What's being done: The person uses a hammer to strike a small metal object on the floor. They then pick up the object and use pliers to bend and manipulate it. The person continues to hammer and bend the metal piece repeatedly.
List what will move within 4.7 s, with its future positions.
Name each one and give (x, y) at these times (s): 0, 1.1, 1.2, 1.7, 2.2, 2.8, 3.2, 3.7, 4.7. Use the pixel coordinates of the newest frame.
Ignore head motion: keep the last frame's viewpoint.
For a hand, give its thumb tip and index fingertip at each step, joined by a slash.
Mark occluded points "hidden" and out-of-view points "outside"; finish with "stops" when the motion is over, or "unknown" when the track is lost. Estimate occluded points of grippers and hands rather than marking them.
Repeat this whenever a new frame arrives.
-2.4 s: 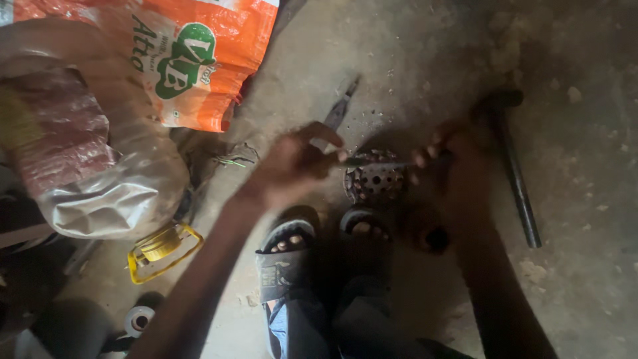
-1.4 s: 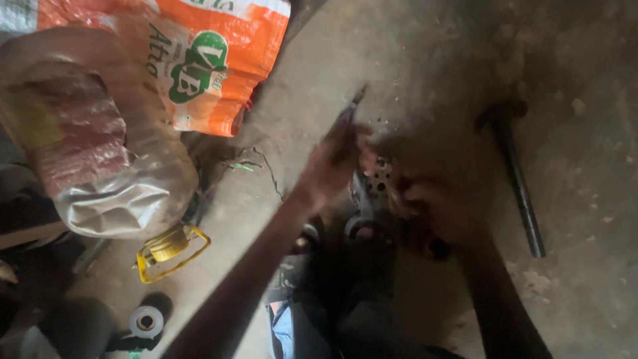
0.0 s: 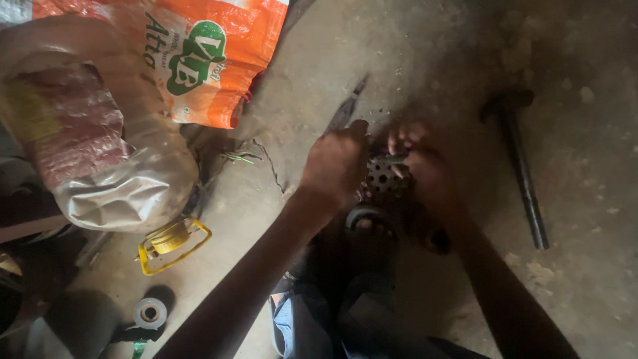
green-handled metal pliers: (384, 160) (389, 116) (394, 112) (383, 106) (381, 113) (380, 97) (382, 93) (384, 88) (405, 113)
left hand: (362, 145)/(360, 137) (427, 102)/(393, 38) (423, 148)/(399, 44) (411, 145)/(411, 72) (411, 146)/(404, 69) (410, 116)/(404, 75) (420, 139)/(398, 62) (418, 115)/(397, 70) (436, 92)/(439, 73)
right hand: (402, 160)/(402, 146) (380, 127)/(395, 85) (381, 116)/(400, 81) (378, 104)/(385, 94) (386, 122)/(407, 84) (381, 98)/(377, 101) (379, 97)/(374, 92) (380, 87)/(373, 82) (396, 109)/(397, 101)

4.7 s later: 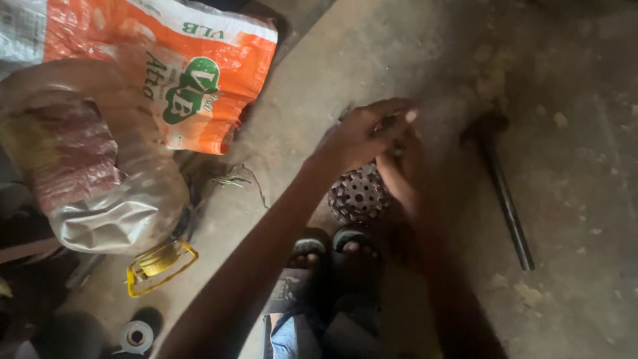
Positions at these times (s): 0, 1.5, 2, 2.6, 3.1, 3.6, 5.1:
green-handled metal pliers: (385, 140) (368, 163) (359, 143) (357, 144) (361, 147) (365, 150) (353, 153)
left hand: (410, 121)/(413, 104) (378, 121)/(378, 116) (358, 103)/(366, 94) (389, 154)/(359, 94) (406, 158)/(371, 111) (400, 120)/(376, 103) (364, 118)/(369, 108)
right hand: (377, 136)/(378, 128) (386, 168)/(380, 157) (366, 142)/(360, 116) (358, 143)/(359, 111) (358, 151)/(373, 123) (380, 130)/(378, 117) (387, 170)/(375, 173)

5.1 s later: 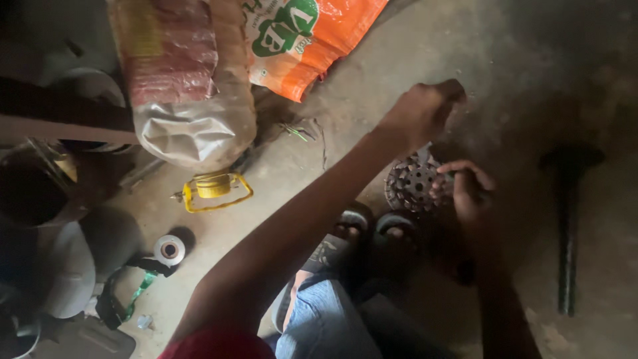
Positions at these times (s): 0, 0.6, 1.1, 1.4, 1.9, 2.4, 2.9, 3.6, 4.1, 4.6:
green-handled metal pliers: (427, 142) (442, 132) (453, 124) (460, 120) (461, 109) (461, 118) (440, 137) (435, 135) (439, 136) (440, 140)
left hand: (452, 108)/(462, 99) (480, 186)/(469, 96) (485, 152)/(485, 96) (478, 170)/(506, 88) (489, 145)/(489, 91) (482, 165)/(495, 85) (491, 161)/(470, 97) (483, 131)/(459, 98) (488, 135)/(471, 99) (495, 151)/(483, 90)
right hand: (459, 169)/(444, 169) (449, 128)/(447, 114) (467, 116)/(460, 108) (469, 124)/(458, 117) (480, 105)/(460, 101) (481, 129)/(461, 115) (465, 111)/(454, 106) (452, 98)/(452, 93) (448, 97)/(454, 100) (468, 107)/(455, 93)

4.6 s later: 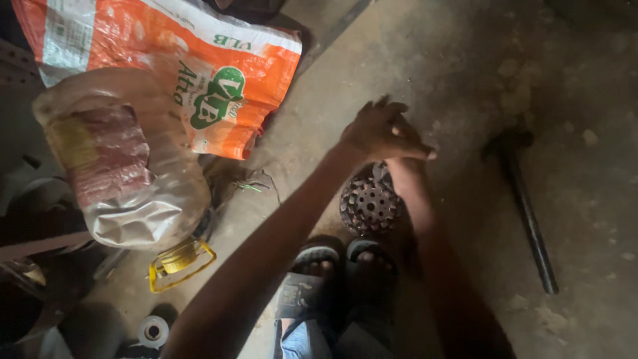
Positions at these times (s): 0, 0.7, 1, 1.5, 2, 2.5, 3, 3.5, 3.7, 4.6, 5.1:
green-handled metal pliers: (383, 158) (384, 156) (385, 154) (385, 150) (384, 145) (390, 147) hidden hidden hidden (368, 143) (361, 152)
left hand: (427, 158)/(405, 106) (423, 157)/(405, 101) (434, 123)/(428, 116) (436, 140)/(415, 113) (397, 84)/(392, 74) (401, 82)/(418, 115) (423, 140)/(400, 100) (429, 150)/(402, 114) (438, 152)/(409, 117) (344, 87)/(354, 116) (354, 101)/(361, 125)
right hand: (399, 123)/(386, 112) (394, 121)/(387, 113) (389, 136)/(387, 126) (395, 131)/(403, 113) (390, 123)/(388, 119) (394, 120)/(391, 114) (394, 113)/(387, 111) (400, 107)/(402, 110) (396, 105)/(397, 104) (460, 140)/(443, 151) (431, 154)/(419, 174)

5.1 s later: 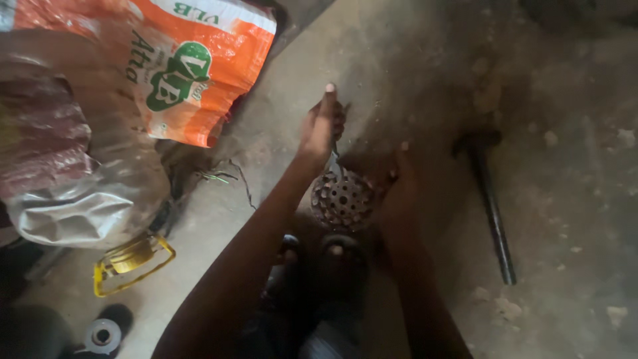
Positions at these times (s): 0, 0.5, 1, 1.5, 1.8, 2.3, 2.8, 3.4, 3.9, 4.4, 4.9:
green-handled metal pliers: (334, 143) (349, 145) (335, 142) (340, 139) (334, 134) (343, 131) hidden hidden (342, 131) (335, 127) (344, 127)
left hand: (328, 89)/(335, 115) (352, 114)/(362, 104) (351, 130)/(326, 77) (365, 178)/(358, 103) (351, 167)/(349, 96) (366, 147)/(350, 98) (395, 108)/(351, 112) (406, 142)/(351, 85) (368, 167)/(355, 100) (361, 141)/(355, 106) (373, 151)/(341, 93)
right hand: (403, 147)/(390, 167) (382, 145)/(380, 153) (326, 154)/(326, 110) (340, 128)/(337, 100) (322, 147)/(334, 108) (352, 116)/(331, 103) (358, 109)/(328, 102) (403, 137)/(352, 78) (336, 128)/(336, 113) (329, 121)/(333, 121) (361, 119)/(337, 114)

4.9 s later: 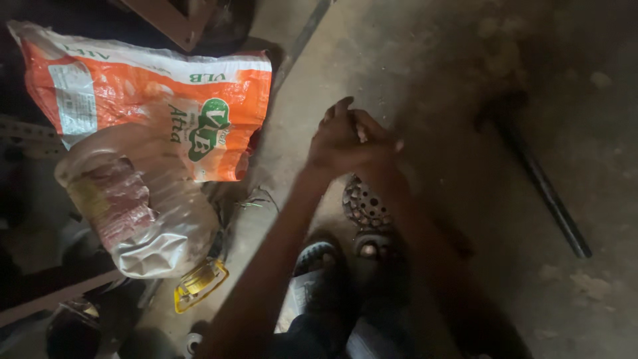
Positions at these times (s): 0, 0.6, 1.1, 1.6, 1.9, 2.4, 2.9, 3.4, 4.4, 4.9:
left hand: (387, 147)/(344, 102) (364, 93)/(353, 100) (343, 107)/(334, 90) (310, 104)/(319, 81) (300, 103)/(314, 78) (323, 59)/(350, 65) (386, 91)/(382, 95) (394, 117)/(384, 133) (339, 86)/(348, 76) (403, 119)/(351, 79)
right hand: (369, 120)/(345, 121) (437, 127)/(420, 120) (362, 119)/(345, 104) (335, 131)/(337, 111) (330, 121)/(336, 110) (333, 126)/(334, 117) (334, 126)/(338, 114) (337, 138)/(341, 123) (352, 129)/(346, 120) (314, 155)/(325, 117)

